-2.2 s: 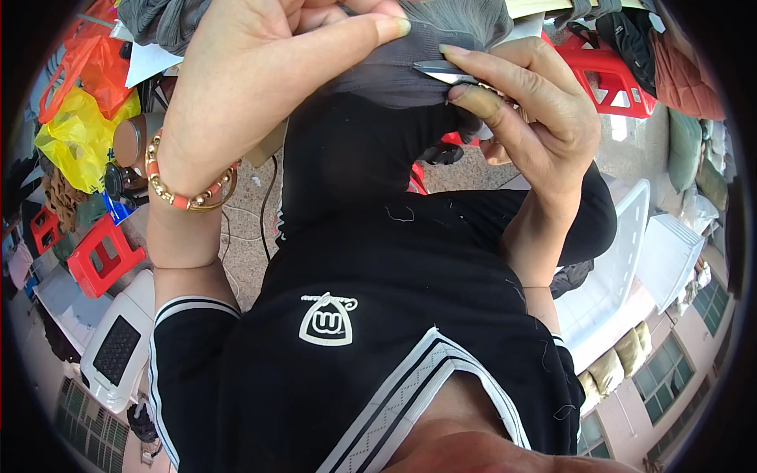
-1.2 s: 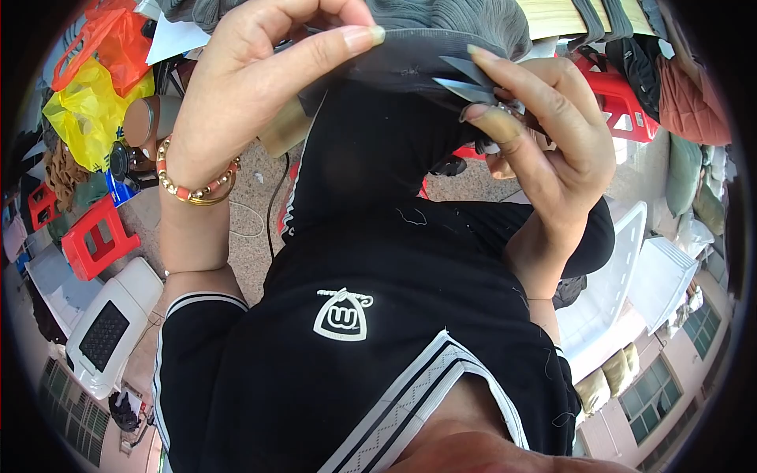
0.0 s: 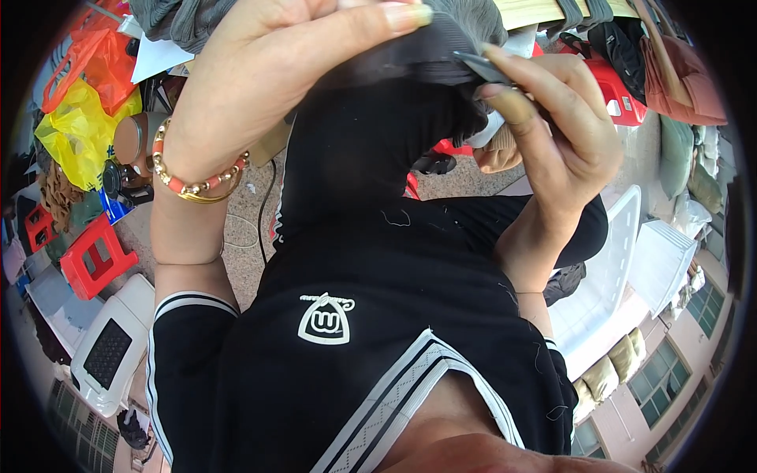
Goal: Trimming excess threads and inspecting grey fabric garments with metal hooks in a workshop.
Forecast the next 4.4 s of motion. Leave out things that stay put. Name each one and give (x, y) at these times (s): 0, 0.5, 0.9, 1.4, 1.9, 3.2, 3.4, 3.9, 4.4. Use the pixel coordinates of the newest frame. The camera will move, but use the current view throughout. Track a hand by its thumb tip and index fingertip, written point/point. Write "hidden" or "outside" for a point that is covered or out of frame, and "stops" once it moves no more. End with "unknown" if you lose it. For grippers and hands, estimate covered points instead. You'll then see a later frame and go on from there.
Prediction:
metal thread snips: (491, 72) (504, 96) (503, 96) (507, 98) (496, 82) (516, 75) (524, 67) (521, 65) (521, 57)
grey ribbed garment with hooks: (408, 53) (461, 58) (453, 65) (460, 67) (429, 45) (460, 36) (458, 32) stops
left hand: (400, 24)/(422, 21) (527, 44)/(536, 35) (531, 39)/(536, 19) (532, 41)/(537, 23) (469, 5)/outside outside outside outside outside
right hand: (502, 105)/(509, 58) (511, 117)/(515, 79) (511, 118)/(510, 82) (512, 113)/(503, 78) (505, 103)/(507, 71) (482, 90)/(528, 52) (490, 83)/(542, 49) (488, 83)/(542, 47) (484, 75)/(538, 40)

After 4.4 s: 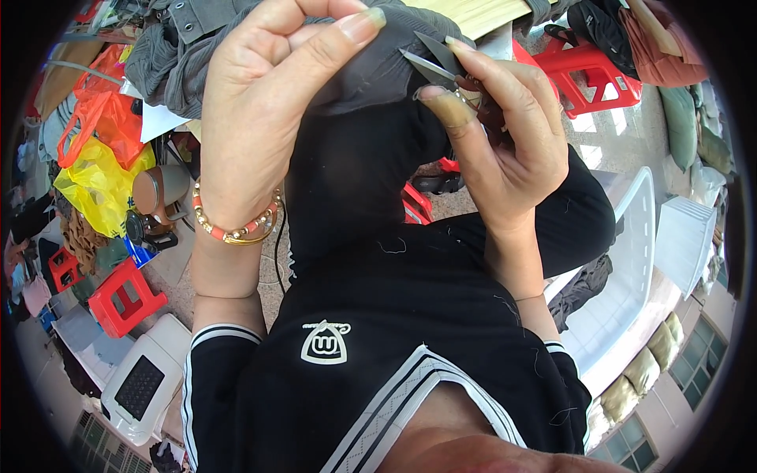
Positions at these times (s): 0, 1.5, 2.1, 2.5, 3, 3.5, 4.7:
metal thread snips: (450, 71) (454, 75) (451, 70) (443, 64) (454, 71) (446, 81) (571, 94)
grey ribbed garment with hooks: (378, 69) (383, 68) (381, 71) (381, 69) (381, 65) (382, 76) (399, 80)
left hand: (335, 24)/(348, 9) (334, 28)/(345, 8) (335, 27)/(347, 11) (334, 28)/(348, 11) (357, 20)/(373, 6) (376, 19)/outside (294, 61)/(322, 52)
right hand: (423, 99)/(457, 48) (430, 97)/(461, 53) (427, 94)/(458, 48) (427, 86)/(452, 46) (436, 100)/(457, 56) (436, 108)/(451, 65) (536, 104)/(538, 89)

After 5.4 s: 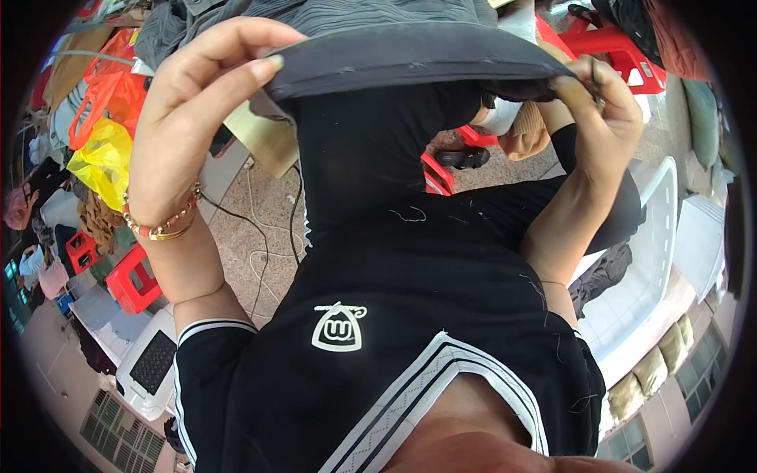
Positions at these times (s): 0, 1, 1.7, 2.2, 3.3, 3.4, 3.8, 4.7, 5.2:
metal thread snips: (593, 78) (457, 78) (420, 72) (415, 66) (385, 57) (387, 58) (388, 56) (383, 59) (393, 48)
grey ribbed garment with hooks: (408, 47) (371, 59) (352, 43) (356, 37) (343, 30) (344, 30) (350, 28) (320, 48) (325, 52)
left hand: (266, 65)/(296, 45) (253, 71)/(271, 48) (320, 73)/(316, 57) (317, 55)/(325, 37) (302, 55)/(309, 40) (315, 58)/(320, 42) (319, 47)/(320, 36) (293, 80)/(272, 57) (280, 73)/(282, 59)
right hand: (550, 79)/(554, 67) (442, 101)/(440, 51) (414, 103)/(410, 48) (413, 97)/(406, 45) (389, 82)/(378, 34) (389, 83)/(378, 35) (388, 81)/(377, 32) (391, 83)/(375, 35) (406, 68)/(397, 29)

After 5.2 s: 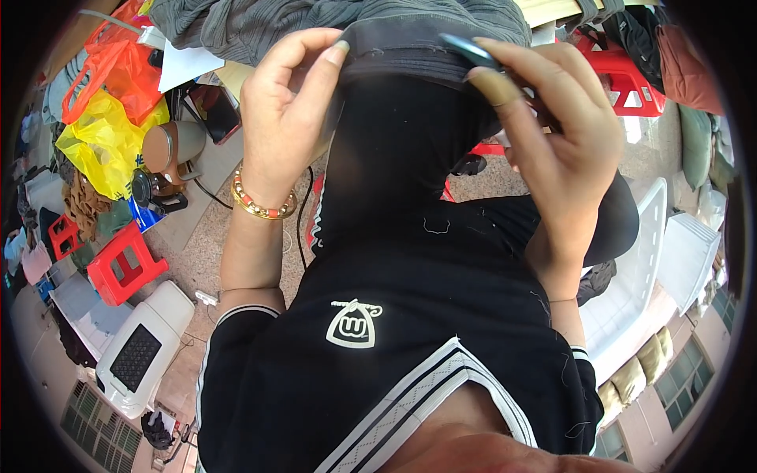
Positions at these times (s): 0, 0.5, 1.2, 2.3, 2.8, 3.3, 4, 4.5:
metal thread snips: (479, 57) (596, 78) (554, 94) (518, 86) (494, 96) (596, 85) hidden hidden
grey ribbed garment with hooks: (402, 41) (447, 56) (457, 56) (434, 56) (405, 63) (397, 109) (476, 42) (637, 21)
left hand: (341, 52)/(342, 39) (320, 43)/(342, 28) (349, 45)/(364, 27) (319, 41)/(346, 21) (303, 68)/(333, 61) (225, 300)/(239, 304) unknown
right hand: (486, 79)/(489, 41) (565, 92)/(567, 78) (529, 97)/(533, 57) (504, 103)/(511, 66) (477, 126)/(491, 68) (528, 90)/(556, 22) unknown

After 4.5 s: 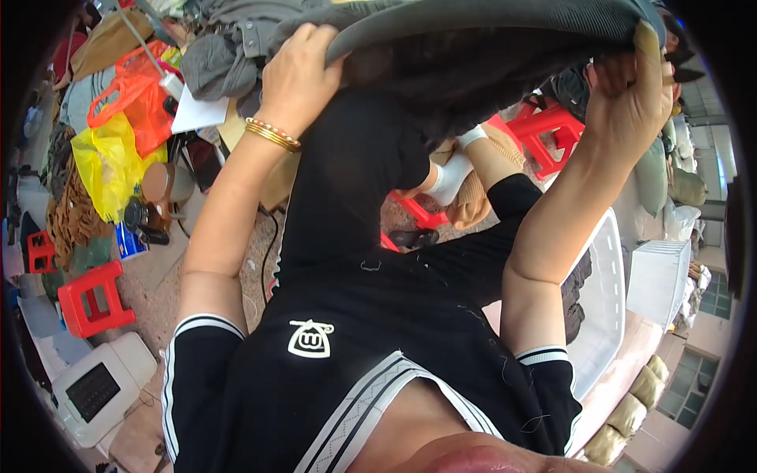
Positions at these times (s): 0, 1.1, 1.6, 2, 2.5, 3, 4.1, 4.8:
metal thread snips: (665, 50) hidden hidden (604, 228) (590, 217) (575, 196) (493, 108) (507, 111)
grey ribbed garment with hooks: (473, 53) (579, 218) (560, 198) (561, 79) hidden hidden hidden hidden
grey ribbed garment with hooks: hidden (276, 23) (276, 23) (276, 23) (276, 23) (283, 25) (336, 6) (402, 58)
left hand: (350, 52)/(336, 39) (682, 234)/(677, 228) (585, 115)/(576, 103) (629, 52)/(616, 54) outside (254, 44)/(269, 27) (481, 73)/(475, 59) (309, 91)/(326, 71)

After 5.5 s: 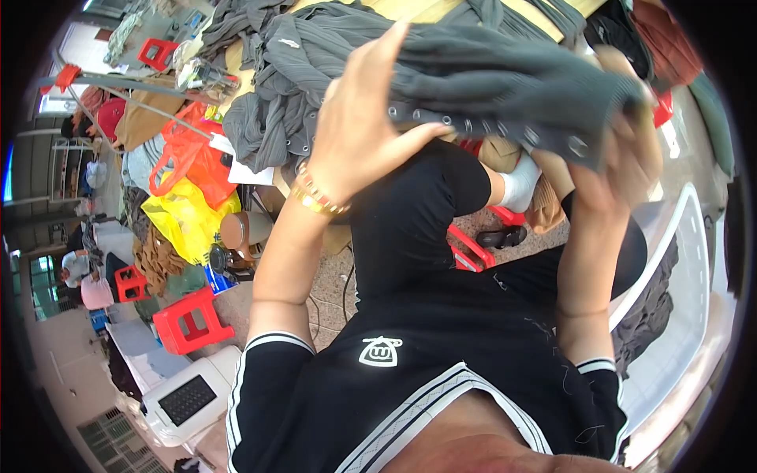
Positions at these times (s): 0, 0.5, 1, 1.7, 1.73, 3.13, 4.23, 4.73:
metal thread snips: (555, 49) (547, 6) (560, 37) (492, 132) (490, 132) (502, 213) (450, 165) (427, 169)
grey ribbed garment with hooks: (485, 89) outside (410, 32) (412, 112) (413, 111) (386, 164) (392, 161) (381, 165)
right hand: (632, 87)/(603, 58) (510, 5)/outside (525, 27)/(527, 2) (466, 145)/(460, 129) (463, 146)/(459, 131) (483, 206)/(479, 193) (451, 174)/(435, 143) (438, 188)/(419, 149)

